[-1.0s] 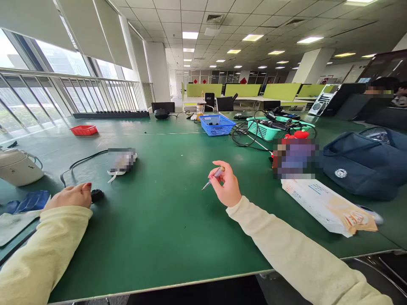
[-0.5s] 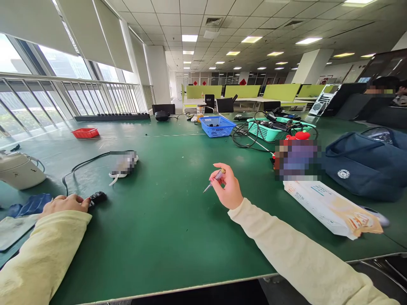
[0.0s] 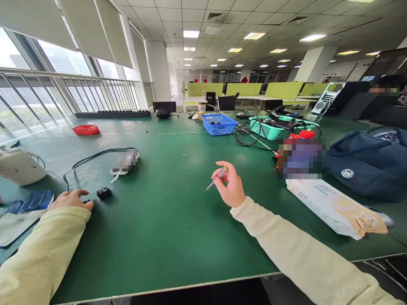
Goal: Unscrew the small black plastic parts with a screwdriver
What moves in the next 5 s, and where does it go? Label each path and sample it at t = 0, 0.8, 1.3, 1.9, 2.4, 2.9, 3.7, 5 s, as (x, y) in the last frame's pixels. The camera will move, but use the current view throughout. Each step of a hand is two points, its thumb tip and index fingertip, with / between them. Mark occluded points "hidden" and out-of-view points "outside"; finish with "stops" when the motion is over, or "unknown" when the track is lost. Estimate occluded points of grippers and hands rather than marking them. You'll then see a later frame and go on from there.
small black plastic part: (104, 193) (106, 191) (105, 189) (107, 190) (105, 191) (117, 186) (197, 200) (198, 200)
right hand: (215, 178)/(216, 166) (215, 178)/(217, 165) (215, 178)/(216, 165) (215, 178)/(216, 165) (215, 178)/(216, 166) (215, 178)/(216, 166) (220, 168)/(225, 165) (214, 171)/(221, 163)

